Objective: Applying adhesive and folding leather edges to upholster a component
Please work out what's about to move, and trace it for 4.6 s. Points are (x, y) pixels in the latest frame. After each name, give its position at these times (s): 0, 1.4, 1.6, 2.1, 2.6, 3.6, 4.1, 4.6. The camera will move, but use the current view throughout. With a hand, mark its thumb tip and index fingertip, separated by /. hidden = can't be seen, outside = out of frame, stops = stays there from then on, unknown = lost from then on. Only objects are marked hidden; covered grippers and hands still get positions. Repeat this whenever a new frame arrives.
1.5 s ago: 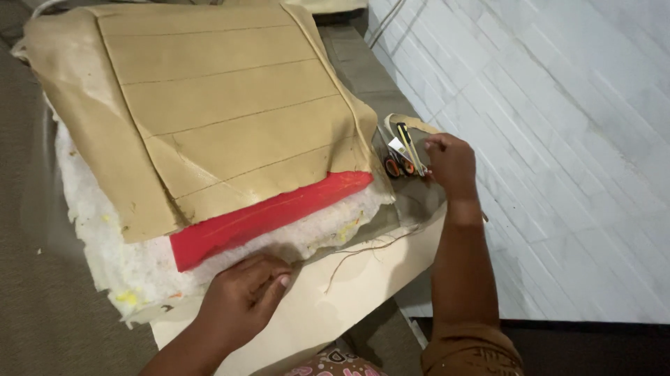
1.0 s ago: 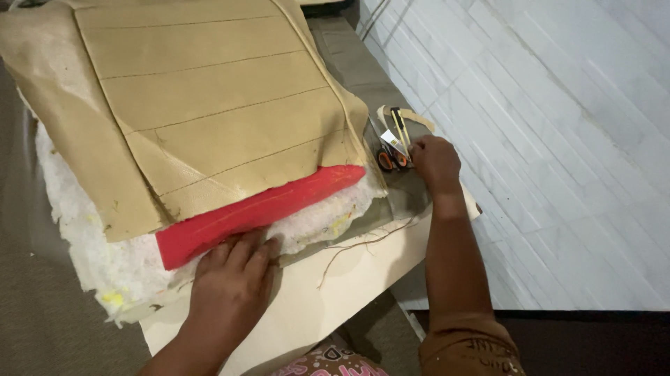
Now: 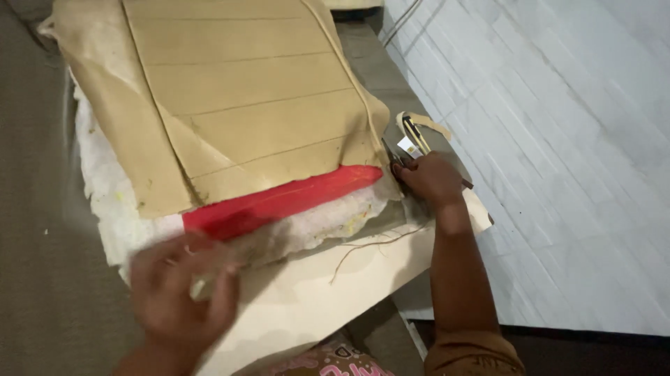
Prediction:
white glue tube with red nozzle: (409, 147) (412, 144) (457, 127) (306, 165) (350, 156) (325, 150) (375, 142) (393, 142)
left hand: (225, 255)/(213, 246) (287, 217)/(281, 172) (289, 222)/(277, 175) (286, 216)/(275, 189) (285, 221)/(274, 193) (289, 232)/(275, 190) (336, 226)/(323, 177) (335, 219)/(323, 167)
right hand: (395, 166)/(414, 184) (427, 161)/(429, 163) (444, 139)/(450, 145) (290, 172)/(297, 158) (331, 158)/(340, 160) (314, 160)/(318, 157) (364, 149)/(368, 141) (375, 144)/(379, 139)

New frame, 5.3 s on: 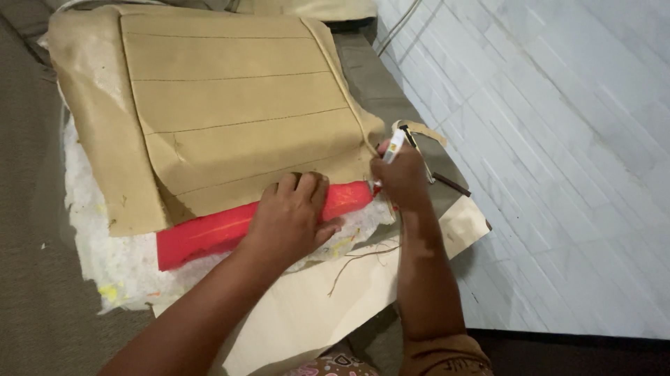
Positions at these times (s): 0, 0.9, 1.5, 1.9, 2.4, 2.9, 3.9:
white glue tube with red nozzle: (393, 149) (354, 167) (254, 188) (294, 169) (359, 151) (390, 152) (332, 186)
left hand: (335, 229)/(325, 180) (335, 241)/(314, 189) (342, 237)/(317, 199) (337, 250)/(322, 201) (334, 249)/(322, 191) (332, 245)/(321, 187) (174, 165)/(169, 164)
right hand: (370, 165)/(374, 156) (333, 165)/(343, 155) (235, 199)/(233, 184) (271, 186)/(270, 171) (340, 160)/(341, 148) (368, 156)/(371, 148) (333, 187)/(321, 172)

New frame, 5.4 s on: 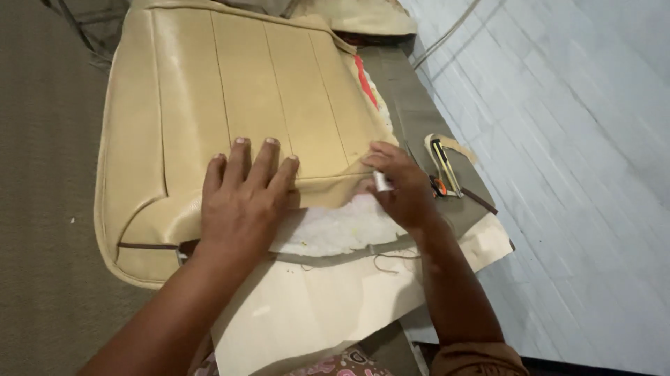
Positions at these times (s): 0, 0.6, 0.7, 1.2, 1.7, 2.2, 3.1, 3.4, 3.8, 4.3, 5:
white glue tube with red nozzle: (381, 181) (341, 217) (365, 213) (333, 262) (325, 246) (346, 205) (365, 193) (426, 194) (390, 194) (368, 201) (360, 202)
left hand: (288, 178)/(289, 162) (285, 179)/(288, 164) (287, 181)/(288, 163) (289, 177)/(288, 164) (295, 188)/(288, 163) (276, 187)/(298, 167) (335, 198)/(327, 195) (343, 205)/(328, 199) (339, 198)/(327, 195) (341, 185)/(333, 183) (338, 189)/(330, 189)
right hand: (369, 179)/(369, 164) (329, 221)/(327, 217) (351, 213)/(350, 213) (323, 255)/(317, 236) (325, 224)/(320, 222) (356, 211)/(338, 183) (363, 187)/(358, 174) (438, 188)/(406, 179) (380, 194)/(378, 197) (345, 205)/(354, 177) (346, 192)/(344, 179)

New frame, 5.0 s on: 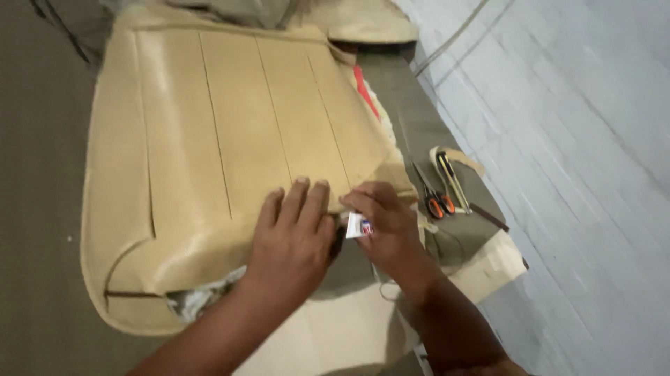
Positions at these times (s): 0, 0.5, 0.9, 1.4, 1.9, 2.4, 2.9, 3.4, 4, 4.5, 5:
white glue tube with red nozzle: (360, 226) (360, 214) (361, 247) (375, 231) (459, 229) (433, 224) (407, 213) (380, 259) (396, 204) (381, 235) (397, 141)
left hand: (335, 214)/(326, 213) (224, 265)/(222, 255) (240, 245)/(217, 253) (271, 238)/(286, 193) (305, 240)/(298, 191) (318, 211)/(326, 196) (327, 199)/(334, 182) (337, 197)/(339, 178) (325, 190)/(335, 180) (183, 255)/(209, 222) (173, 221)/(191, 224)
right hand: (344, 214)/(342, 199) (347, 205)/(344, 196) (370, 228)/(382, 218) (354, 230)/(356, 225) (439, 215)/(435, 210) (413, 210)/(398, 202) (387, 208)/(391, 209) (373, 265)/(363, 238) (374, 197)/(390, 173) (358, 237)/(357, 222) (374, 145)/(371, 138)

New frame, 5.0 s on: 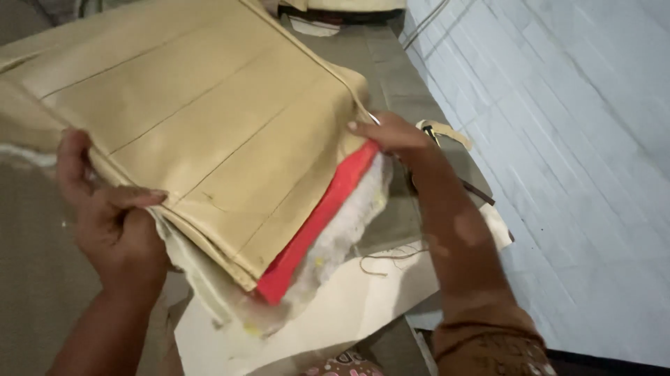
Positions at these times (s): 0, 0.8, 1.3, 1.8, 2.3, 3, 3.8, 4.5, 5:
tan leather seat cover with padding: (204, 146) (277, 154) (241, 147) (244, 129) (234, 140) (226, 145) (219, 147) stops
white glue tube with red nozzle: (374, 119) (357, 256) (397, 218) (420, 230) (425, 184) (368, 199) (377, 195) (368, 208) (380, 206)
left hand: (139, 204)/(155, 206) (218, 76)/(224, 56) (324, 231)/(363, 185) (299, 238)/(314, 193) (380, 246)/(389, 201) (329, 246)/(330, 234) (341, 236)/(341, 227) (349, 244)/(351, 231) (339, 204)/(337, 203)
right hand: (349, 123)/(349, 118) (329, 276)/(341, 259) (405, 233)/(388, 199) (394, 231)/(397, 211) (415, 179)/(413, 172) (363, 195)/(357, 181) (354, 186)/(359, 181) (358, 203)/(347, 192) (355, 205)/(356, 192)

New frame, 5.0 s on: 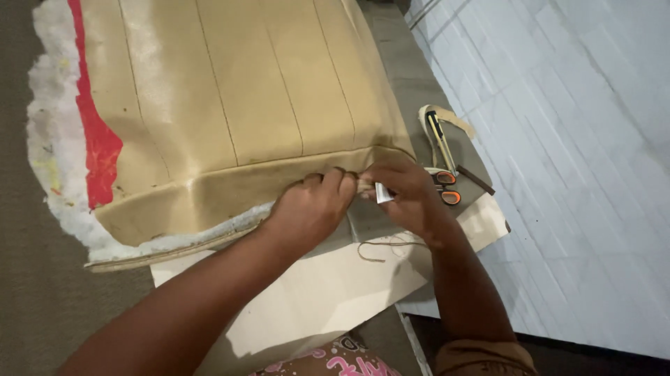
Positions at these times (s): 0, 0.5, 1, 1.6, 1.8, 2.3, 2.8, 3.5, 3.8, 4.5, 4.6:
white glue tube with red nozzle: (384, 192) (454, 176) (407, 165) (421, 168) (405, 172) (445, 165) (452, 164) (421, 124) stops
tan leather scrap strip: (450, 117) (450, 117) (450, 117) (450, 117) (450, 117) (450, 117) (450, 117) (450, 117) (429, 114) (442, 103) (375, 160)
left hand: (342, 188)/(340, 187) (336, 172)/(332, 169) (333, 172)/(330, 170) (332, 173)/(321, 184) (333, 173)/(323, 183) (352, 220)/(338, 213) (327, 206)/(344, 209) (308, 183)/(327, 209) (322, 192)/(332, 212) (324, 198)/(333, 211) (319, 194)/(333, 218)
right hand: (358, 190)/(360, 177) (437, 173)/(420, 160) (399, 157)/(401, 151) (406, 162)/(411, 159) (393, 164)/(399, 161) (438, 155)/(441, 155) (454, 156)/(453, 153) (422, 142)/(421, 121) (421, 117)/(433, 106) (440, 109)/(446, 100) (383, 151)/(393, 147)

